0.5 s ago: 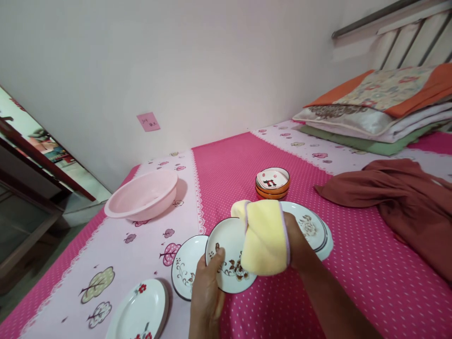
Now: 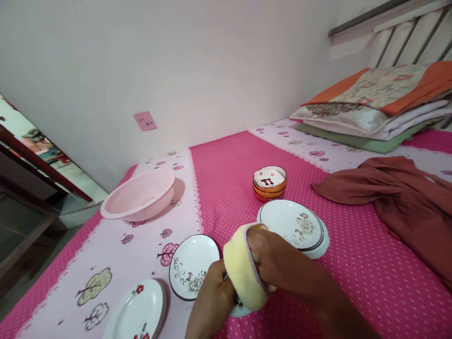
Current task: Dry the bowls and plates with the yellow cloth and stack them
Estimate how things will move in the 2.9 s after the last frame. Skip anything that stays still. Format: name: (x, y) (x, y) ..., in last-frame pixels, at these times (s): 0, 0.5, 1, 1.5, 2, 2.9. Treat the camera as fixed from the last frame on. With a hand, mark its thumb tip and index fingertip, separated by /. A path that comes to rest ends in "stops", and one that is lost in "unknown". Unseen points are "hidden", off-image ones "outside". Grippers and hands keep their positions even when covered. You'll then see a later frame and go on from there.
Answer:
yellow cloth: (242, 266) (241, 262) (218, 254) (236, 260) (210, 263) (217, 260)
white plate with dark brown flowers: (237, 294) (225, 279) (195, 243) (214, 267) (187, 248) (198, 229)
left hand: (247, 273)/(254, 286) (214, 260)/(209, 248) (185, 249)/(178, 243) (196, 249)/(192, 239) (166, 255)/(160, 251) (188, 246)/(191, 251)
right hand: (255, 262)/(251, 263) (242, 259)/(242, 261) (213, 243)/(209, 232) (230, 252)/(223, 242) (202, 258)/(201, 240) (208, 277)/(201, 249)

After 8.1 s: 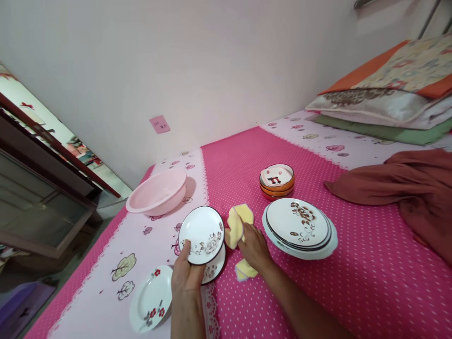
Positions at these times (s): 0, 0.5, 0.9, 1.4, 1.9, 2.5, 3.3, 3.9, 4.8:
yellow cloth: (239, 229) (245, 233) (216, 244) (229, 231) (238, 232) (252, 233) (247, 259) (216, 268) (212, 272)
white plate with brown flowers and dark rim: (201, 235) (204, 237) (207, 236) (231, 249) (217, 232) (236, 252) (228, 267) (195, 239) (187, 242)
left hand: (191, 239)/(190, 233) (184, 241)/(190, 231) (187, 240)/(200, 226) (209, 235)/(221, 223) (198, 237)/(217, 227) (218, 233)/(230, 236) (211, 240)/(218, 247) (174, 246)/(188, 236) (171, 247)/(168, 242)
right hand: (239, 235)/(237, 225) (244, 228)/(242, 212) (216, 254)/(207, 239) (230, 234)/(223, 223) unknown

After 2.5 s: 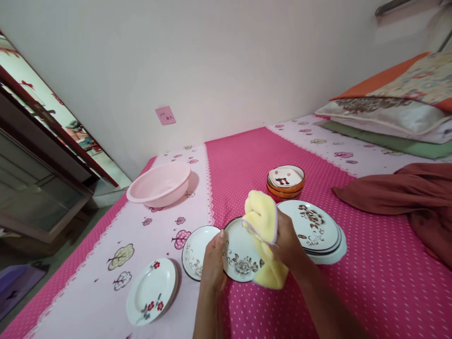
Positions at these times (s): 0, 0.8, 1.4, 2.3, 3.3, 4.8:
yellow cloth: (263, 232) (256, 257) (223, 265) (219, 268) (249, 252) hidden
white plate with brown flowers and dark rim: (244, 250) (236, 264) (202, 232) (196, 235) (189, 223) (301, 221)
left hand: (226, 229)/(237, 233) (218, 235)/(224, 243) (178, 238)/(192, 229) (176, 239)/(172, 234) (188, 237)/(186, 240) (284, 210)/(275, 202)
right hand: (247, 224)/(249, 202) (237, 247)/(232, 227) (219, 233)/(222, 222) (212, 244)/(212, 232) (247, 237)/(246, 220) unknown

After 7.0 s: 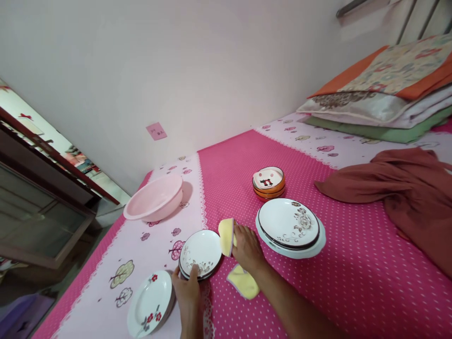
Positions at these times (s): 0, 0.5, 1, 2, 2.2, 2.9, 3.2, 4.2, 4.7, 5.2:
yellow cloth: (230, 247) (230, 246) (230, 247) (240, 251) (239, 248) (212, 253) (215, 248) (217, 251) (241, 240) (237, 254)
white plate with brown flowers and dark rim: (201, 253) (201, 258) (190, 259) (198, 235) (196, 236) (207, 234) (223, 234) (230, 237) (205, 241) (183, 245)
left hand: (195, 262)/(183, 259) (187, 268)/(177, 262) (176, 268)/(173, 266) (197, 246)/(189, 230) (196, 246)/(191, 232) (194, 241)/(206, 230) (207, 239)/(215, 229) (209, 239)/(219, 233) (193, 239)/(197, 229) (168, 249)/(172, 239)
right hand: (233, 239)/(232, 229) (232, 239)/(232, 226) (233, 238)/(232, 226) (237, 230)/(233, 221) (236, 224)/(236, 211) (218, 255)/(204, 255) (219, 244)/(208, 240) (220, 240)/(211, 229) (242, 214)/(240, 214) (233, 235)/(234, 238)

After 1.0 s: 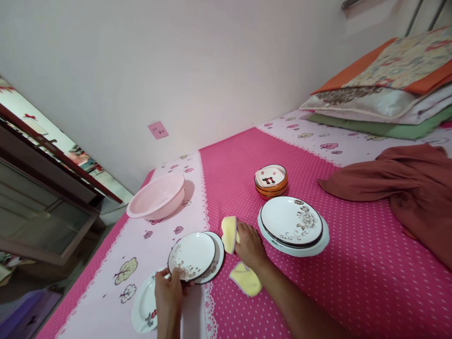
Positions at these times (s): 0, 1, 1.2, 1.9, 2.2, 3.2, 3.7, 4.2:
yellow cloth: (232, 245) (242, 249) (241, 245) (214, 251) (217, 245) (219, 248) (242, 238) (239, 252)
white plate with brown flowers and dark rim: (192, 256) (201, 233) (199, 234) (210, 231) (226, 231) (233, 234) (208, 239) (185, 243)
left hand: (179, 265)/(175, 263) (198, 244)/(191, 228) (198, 243)/(193, 230) (196, 239)/(208, 228) (209, 237)/(217, 227) (211, 237)/(220, 230) (195, 237)/(199, 227) (170, 247)/(174, 237)
right hand: (235, 236)/(234, 224) (239, 228)/(235, 219) (238, 222)/(237, 209) (220, 252)/(206, 253) (220, 242)/(209, 238) (222, 238)/(213, 227) (244, 211)/(242, 211) (235, 233)/(235, 236)

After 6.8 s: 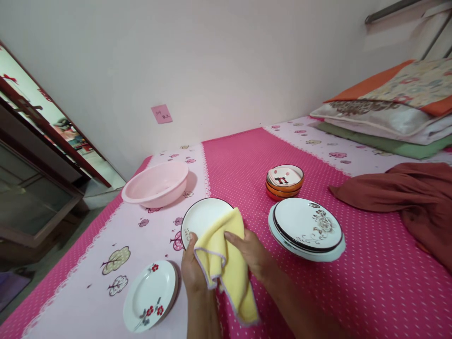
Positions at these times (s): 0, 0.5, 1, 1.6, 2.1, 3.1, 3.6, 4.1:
yellow cloth: (226, 259) (246, 263) (230, 254) (244, 265) (229, 253) (231, 256) (257, 258) hidden
white plate with brown flowers and dark rim: (208, 227) (219, 250) (212, 230) (222, 259) (211, 226) (211, 229) (231, 253) (198, 229)
left hand: (197, 232)/(206, 228) (202, 233)/(203, 224) (190, 233)/(186, 229) (209, 235)/(211, 232) (189, 232)/(188, 226) (190, 235)/(192, 231) (214, 230)/(214, 246) (175, 237)/(184, 246)
right hand: (223, 233)/(220, 231) (235, 235)/(232, 235) (228, 231)/(222, 227) (235, 245)/(228, 243) (228, 229)/(219, 227) (228, 231)/(220, 228) (248, 236)/(241, 231) unknown

